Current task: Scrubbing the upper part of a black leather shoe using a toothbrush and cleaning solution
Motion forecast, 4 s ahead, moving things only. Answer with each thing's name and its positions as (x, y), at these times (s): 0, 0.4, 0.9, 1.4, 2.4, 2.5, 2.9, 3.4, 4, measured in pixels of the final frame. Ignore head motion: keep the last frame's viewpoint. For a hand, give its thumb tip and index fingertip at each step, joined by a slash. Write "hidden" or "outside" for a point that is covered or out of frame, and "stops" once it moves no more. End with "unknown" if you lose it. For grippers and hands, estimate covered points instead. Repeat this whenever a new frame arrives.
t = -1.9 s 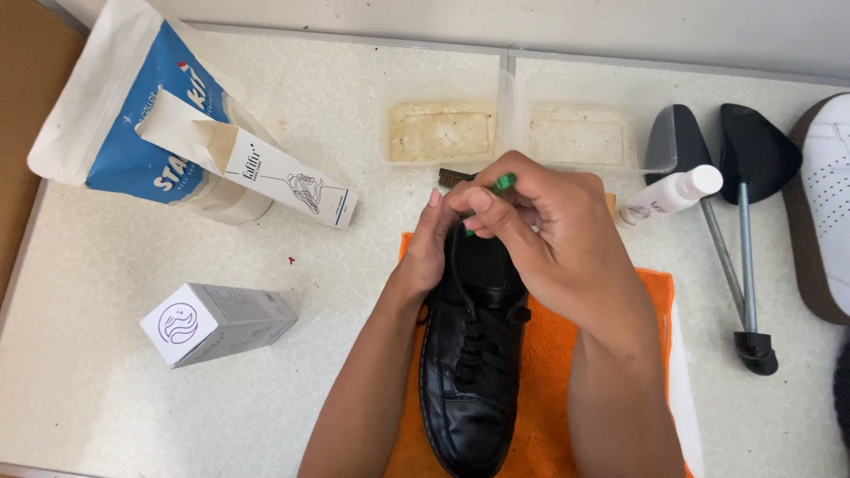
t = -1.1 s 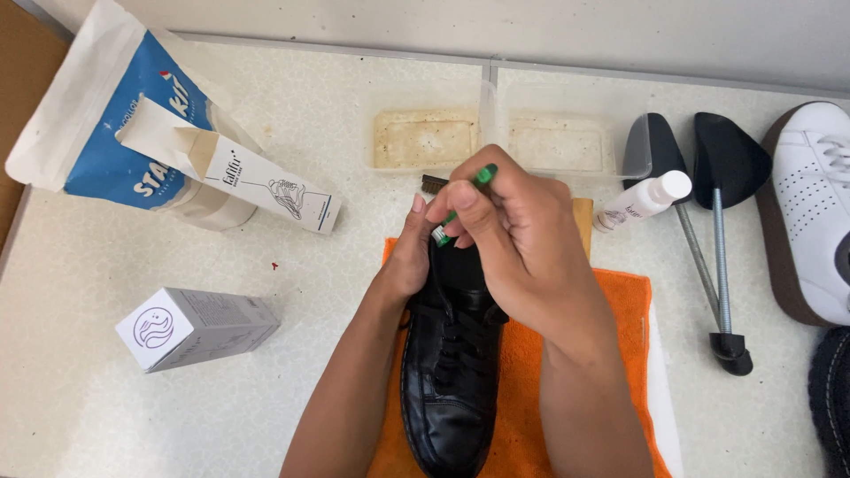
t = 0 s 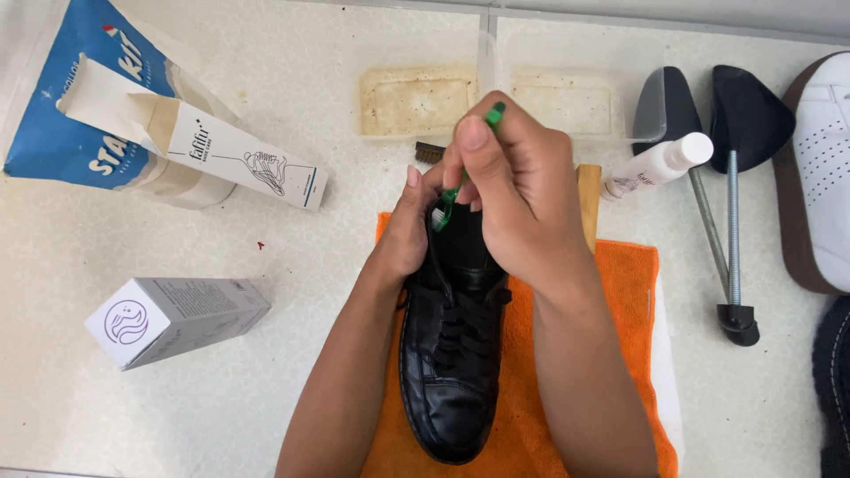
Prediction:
green toothbrush: (462, 175) (457, 184) (443, 195) (445, 216) (458, 228) (438, 231) (422, 231) (433, 244) (464, 224)
left hand: (410, 170)/(477, 195) (401, 172)/(479, 189) (405, 170)/(486, 184) (404, 170)/(465, 218) (402, 172)/(475, 195) (403, 172)/(467, 204) (402, 173)/(457, 232) (415, 171)/(451, 229) (415, 172)/(479, 189)
right hand: (468, 125)/(456, 167) (470, 136)/(446, 174) (456, 148)/(419, 174) (453, 178)/(426, 216) (478, 186)/(446, 230) (438, 183)/(430, 237) (413, 195)/(393, 226) (424, 204)/(429, 222) (455, 191)/(463, 203)

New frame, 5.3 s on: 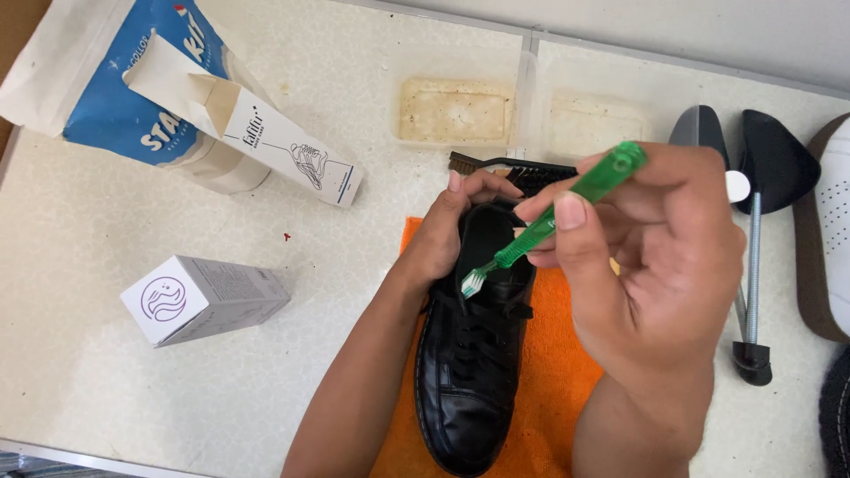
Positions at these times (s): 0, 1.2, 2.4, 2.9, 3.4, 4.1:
green toothbrush: (542, 228) (534, 223) (543, 347) (567, 278) (573, 248) (543, 252)
left hand: (454, 172)/(519, 202) (460, 176)/(519, 203) (459, 169)/(509, 195) (477, 185)/(513, 205) (502, 203)/(498, 214) (496, 202)/(498, 198)
right hand: (556, 194)/(585, 170) (526, 200)/(564, 170) (579, 398)/(591, 399) (587, 319)/(575, 297) (590, 263)/(554, 282) (560, 266)/(551, 303)

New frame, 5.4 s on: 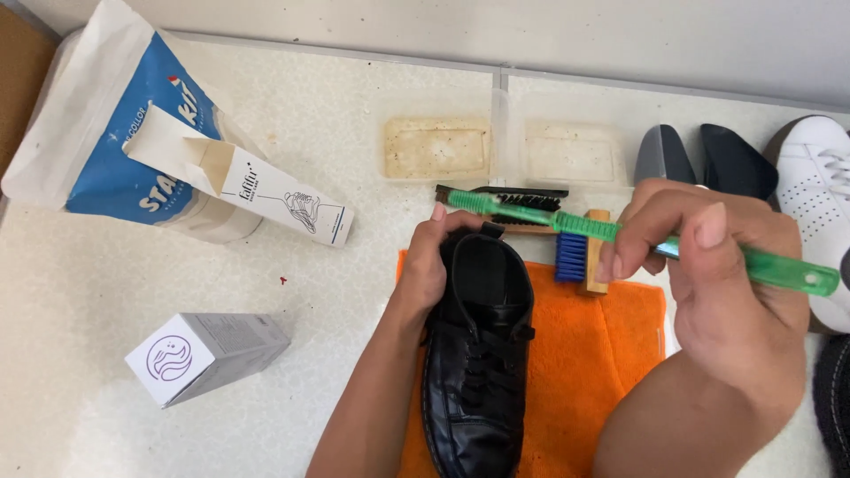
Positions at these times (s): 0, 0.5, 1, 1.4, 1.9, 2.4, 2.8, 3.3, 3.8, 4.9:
green toothbrush: (618, 235) (554, 251) (539, 238) (610, 213) (567, 259) (549, 249) (521, 258) (543, 280) (540, 269) (562, 264)
left hand: (438, 203)/(490, 226) (461, 211)/(511, 237) (470, 213)/(507, 238) (473, 215)/(512, 245) (465, 212)/(506, 237) (468, 212)/(508, 235) (472, 217)/(487, 251) (471, 213)/(493, 247) (471, 215)/(492, 247) (454, 209)/(501, 239)
right hand: (680, 223)/(619, 268) (528, 243)/(515, 236) (522, 238)/(522, 232) (595, 200)/(582, 192) (540, 256)/(511, 248) (524, 242)/(489, 220) (505, 248)/(473, 235) (521, 253)/(481, 237) (507, 256)/(481, 245) (522, 259)/(495, 252)

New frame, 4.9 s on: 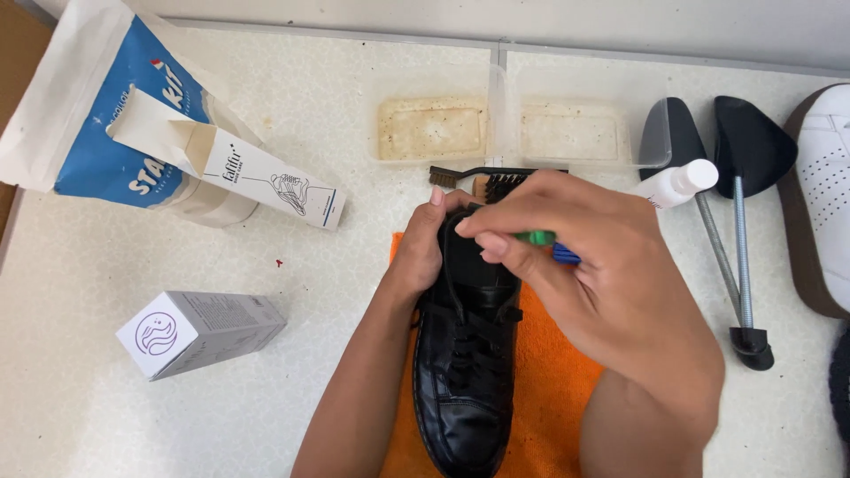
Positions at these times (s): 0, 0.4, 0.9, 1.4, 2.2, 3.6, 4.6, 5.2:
green toothbrush: (526, 238) (503, 254) (469, 218) (481, 248) (495, 224) (524, 228) (493, 220) (739, 254)
right hand: (485, 234)/(459, 228) (473, 248)/(442, 241) (440, 224)/(428, 216) (443, 240)/(442, 244) (462, 223)/(467, 234) (516, 202)/(518, 226) (507, 162)/(485, 206) (685, 278)/(629, 263)

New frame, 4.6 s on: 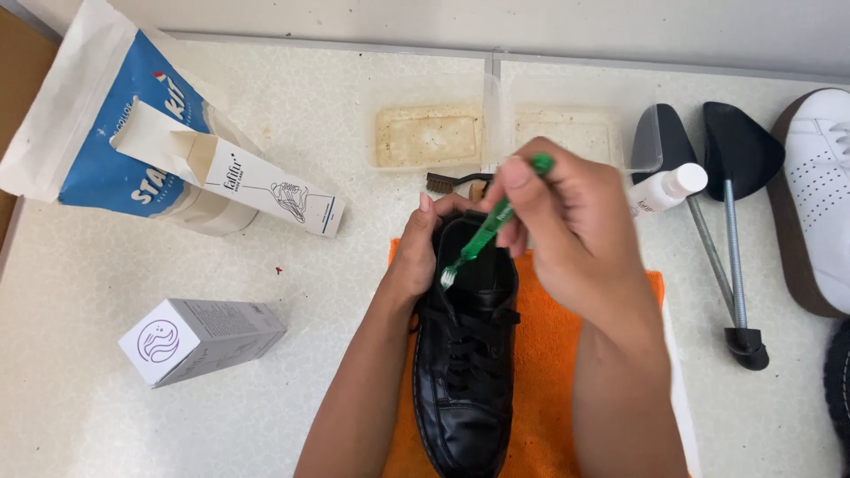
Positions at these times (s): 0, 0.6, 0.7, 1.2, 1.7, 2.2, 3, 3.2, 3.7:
green toothbrush: (491, 223) (727, 253) (581, 266) (554, 361) (667, 383) (707, 375) (620, 417) (613, 415) (692, 477)
black leather lace-up shoe: (466, 345) (462, 350) (463, 352) (456, 353) (513, 374) (512, 380) (482, 372) (487, 383) (483, 379)
left hand: (425, 195)/(485, 220) (441, 193)/(477, 231) (439, 192)/(473, 233) (436, 188)/(463, 229) (418, 170)/(470, 216) (460, 386)/(499, 301) (457, 458)/(440, 358) (468, 473)/(451, 362) (435, 369)/(410, 334)
right hand: (505, 167)/(484, 210) (676, 276)/(624, 263) (543, 271)/(524, 254) (455, 358)/(481, 317) (523, 382)/(538, 373) (563, 398)/(554, 413) (524, 367)/(545, 332) (523, 357)/(544, 313) (688, 477)/(669, 437)

